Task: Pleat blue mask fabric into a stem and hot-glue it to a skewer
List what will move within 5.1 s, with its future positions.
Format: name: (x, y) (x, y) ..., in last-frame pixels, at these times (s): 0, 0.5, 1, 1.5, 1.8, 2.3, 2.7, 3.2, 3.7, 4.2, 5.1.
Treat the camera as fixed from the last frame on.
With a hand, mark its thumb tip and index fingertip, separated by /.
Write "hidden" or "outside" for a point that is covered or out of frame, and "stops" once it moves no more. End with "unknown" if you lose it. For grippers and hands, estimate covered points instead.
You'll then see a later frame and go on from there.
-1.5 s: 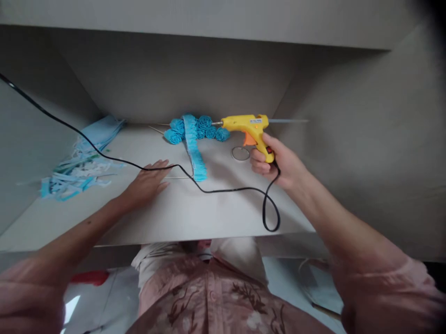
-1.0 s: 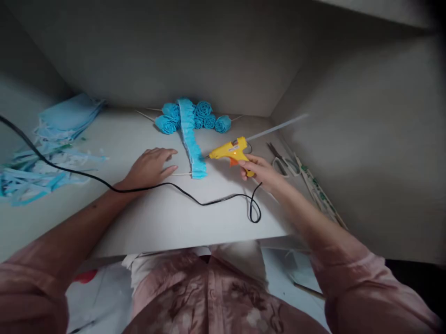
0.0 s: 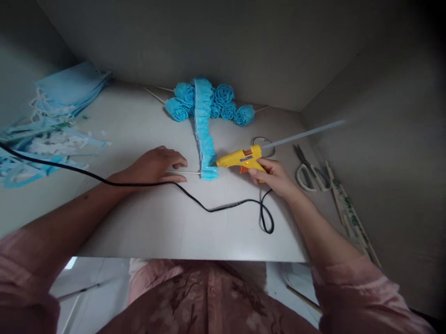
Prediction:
yellow hot glue gun: (245, 159) (244, 161) (252, 156) (252, 154) (247, 158) (251, 151) (255, 145) (253, 146) (251, 146) (247, 150) (244, 161)
left hand: (189, 178)/(183, 170) (180, 173)/(182, 174) (179, 171)/(182, 174) (180, 171)/(182, 175) (181, 171)/(182, 174) (181, 171)/(180, 175) (182, 168)/(180, 173) (182, 165)/(174, 171) (184, 165)/(172, 172) (183, 166)/(171, 173) (179, 176)/(178, 174)
right hand: (246, 170)/(250, 175) (245, 172)/(245, 175) (251, 170)/(252, 172) (253, 166)/(254, 172) (248, 167)/(251, 174) (255, 161)/(253, 167) (255, 158)/(252, 162) (254, 157)/(250, 163) (256, 156)/(248, 160) (249, 163)/(246, 165) (247, 172)/(240, 169)

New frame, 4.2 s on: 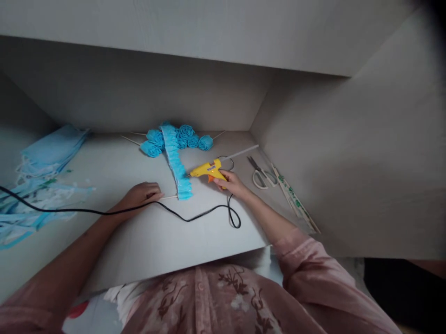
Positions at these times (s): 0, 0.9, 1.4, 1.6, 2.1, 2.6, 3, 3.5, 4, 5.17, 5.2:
yellow hot glue gun: (210, 170) (210, 178) (211, 179) (211, 181) (214, 176) (217, 164) (218, 163) (221, 163) (212, 179) (227, 178) (227, 178)
wooden skewer: (167, 196) (166, 198) (168, 197) (169, 197) (168, 197) (167, 197) (168, 203) stops
left hand: (163, 193)/(154, 201) (161, 202)/(160, 200) (157, 198)/(162, 202) (158, 197)/(161, 203) (158, 197)/(160, 203) (160, 196)/(162, 201) (158, 205)/(164, 207) (159, 204)/(164, 206) (160, 205)/(165, 203) (166, 210)/(172, 204) (166, 210)/(172, 204)
right hand: (212, 180)/(213, 181) (213, 186)/(210, 184) (214, 187)/(213, 183) (214, 189)/(212, 186) (217, 184)/(215, 182) (220, 174)/(220, 176) (223, 170)/(221, 173) (223, 171)/(221, 172) (219, 182)/(216, 187) (230, 174)/(228, 184) (230, 174)/(227, 184)

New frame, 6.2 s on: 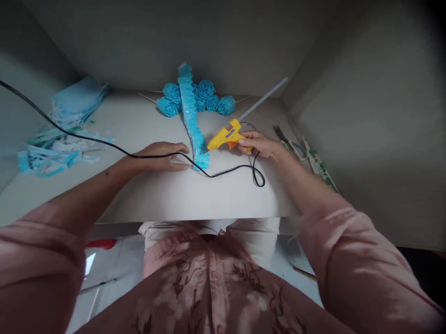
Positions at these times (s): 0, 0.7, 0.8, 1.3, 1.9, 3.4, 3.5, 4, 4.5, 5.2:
yellow hot glue gun: (229, 135) (230, 144) (230, 144) (230, 141) (232, 144) (228, 147) (230, 145) (252, 114) (242, 125) (233, 134)
left hand: (186, 167)/(186, 154) (179, 163)/(183, 154) (180, 169)/(182, 156) (182, 169)/(179, 162) (177, 162)/(176, 166) (178, 162)/(177, 168) (178, 162)/(177, 168) (175, 159)/(174, 164) (178, 159)/(175, 164) (179, 163)/(178, 163)
right hand: (237, 141)/(236, 146) (237, 148)/(233, 153) (236, 148)/(233, 154) (236, 146)/(236, 152) (238, 147)/(239, 152) (233, 152)/(236, 157) (235, 149)/(239, 155) (251, 129)/(255, 136) (244, 137)/(243, 139) (237, 142)/(236, 147)

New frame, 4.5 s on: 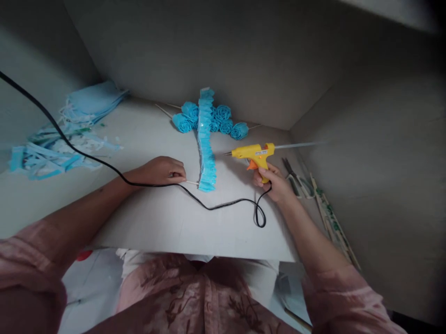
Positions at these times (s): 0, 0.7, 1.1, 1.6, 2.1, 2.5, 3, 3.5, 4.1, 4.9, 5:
yellow hot glue gun: (256, 155) (246, 162) (241, 172) (240, 173) (239, 173) (237, 174) (237, 174) (237, 173) (238, 173) (246, 166) (244, 167)
right hand: (257, 168)/(254, 168) (250, 173)/(246, 175) (245, 181)/(244, 182) (244, 181)/(243, 182) (243, 182)/(244, 182) (240, 183)/(241, 184) (240, 183)/(241, 183) (241, 183)/(240, 183) (240, 183)/(240, 183) (248, 176)/(247, 180) (247, 176)/(248, 181)

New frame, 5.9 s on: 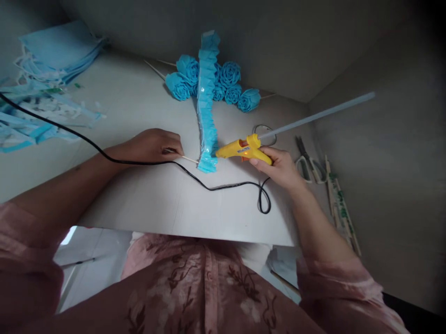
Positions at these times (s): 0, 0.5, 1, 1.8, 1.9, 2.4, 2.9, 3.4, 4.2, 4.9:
yellow hot glue gun: (245, 148) (266, 92) (238, 133) (238, 135) (245, 129) (235, 136) (237, 132) (255, 120) (237, 130) (241, 126)
wooden skewer: (185, 158) (179, 145) (182, 149) stops
left hand: (180, 154)/(179, 159) (173, 143)/(173, 148) (176, 145)/(177, 150) stops
right hand: (248, 160)/(248, 161) (272, 113)/(266, 122) (245, 145)/(243, 146) (246, 144)/(242, 144) (249, 141)/(244, 142) (244, 145)/(240, 145) (245, 141)/(241, 144) (261, 131)/(256, 142) (247, 137)/(241, 143) (250, 135)/(244, 139)

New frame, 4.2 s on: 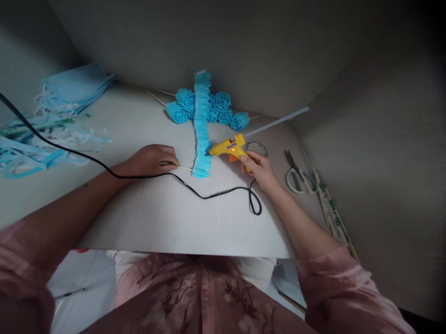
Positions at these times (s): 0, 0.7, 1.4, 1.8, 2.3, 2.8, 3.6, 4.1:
left hand: (177, 164)/(177, 169) (177, 164)/(177, 168) (177, 162)/(177, 167) (189, 149)/(189, 153) (192, 149)/(200, 156) (191, 148)/(197, 151) (184, 167)/(181, 167) (180, 165)/(179, 167)

